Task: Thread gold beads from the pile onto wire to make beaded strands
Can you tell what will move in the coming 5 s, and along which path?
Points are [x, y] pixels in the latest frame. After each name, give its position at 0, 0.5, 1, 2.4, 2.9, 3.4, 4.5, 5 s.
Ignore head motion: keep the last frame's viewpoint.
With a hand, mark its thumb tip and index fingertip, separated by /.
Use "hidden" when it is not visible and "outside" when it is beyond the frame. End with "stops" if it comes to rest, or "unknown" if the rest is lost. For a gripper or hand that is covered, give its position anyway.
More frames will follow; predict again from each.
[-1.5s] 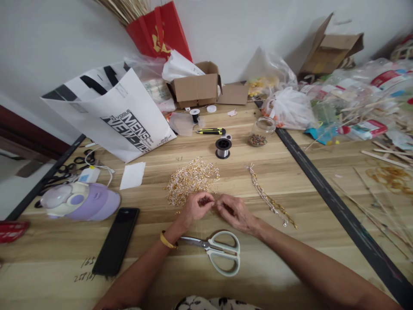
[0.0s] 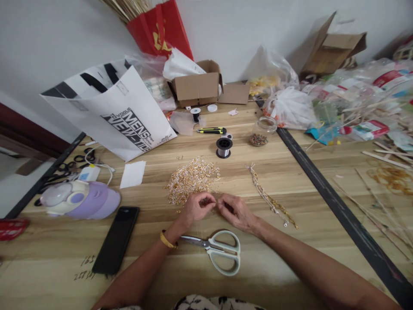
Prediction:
left hand: [214, 204]/[215, 206] [216, 205]/[216, 207] [216, 204]/[215, 209] [220, 180]/[221, 183] [226, 179]/[224, 182] [227, 178]/[224, 181] [213, 204]/[211, 204] [214, 204]/[212, 204]

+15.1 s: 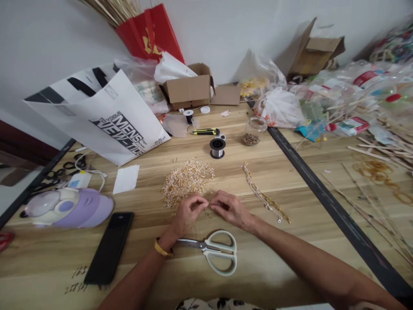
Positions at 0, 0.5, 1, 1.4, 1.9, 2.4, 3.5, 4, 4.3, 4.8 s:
left hand: [208, 203]/[208, 207] [207, 203]/[207, 207] [207, 205]/[207, 207] [205, 207]/[206, 211] [204, 207]/[206, 211] [204, 207]/[206, 211] [195, 198]/[197, 200] stops
right hand: [212, 206]/[211, 208] [211, 206]/[211, 209] [211, 207]/[211, 209] [210, 209]/[210, 209] [210, 209]/[208, 212] [211, 209]/[209, 211] [216, 196]/[218, 199] stops

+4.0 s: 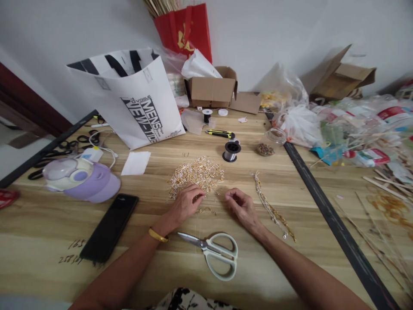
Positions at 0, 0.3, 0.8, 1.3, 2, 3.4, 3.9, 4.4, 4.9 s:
left hand: [203, 196]/[206, 197] [203, 195]/[206, 197] [204, 196]/[206, 198] [203, 196]/[206, 198] [203, 196]/[207, 198] [213, 208]/[213, 208] [213, 213]/[211, 214] stops

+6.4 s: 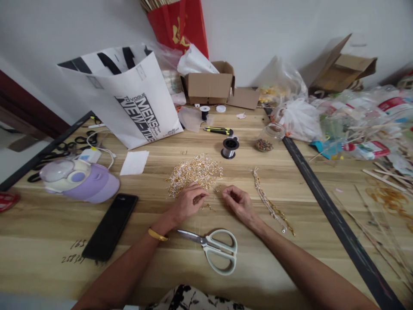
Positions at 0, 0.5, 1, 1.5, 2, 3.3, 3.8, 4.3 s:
left hand: [205, 197]/[209, 198] [203, 193]/[204, 196] [204, 193]/[205, 197] [208, 189]/[209, 192] [220, 177]/[220, 178] [212, 174]/[212, 178] [214, 174]/[213, 178] [217, 176]/[215, 178]

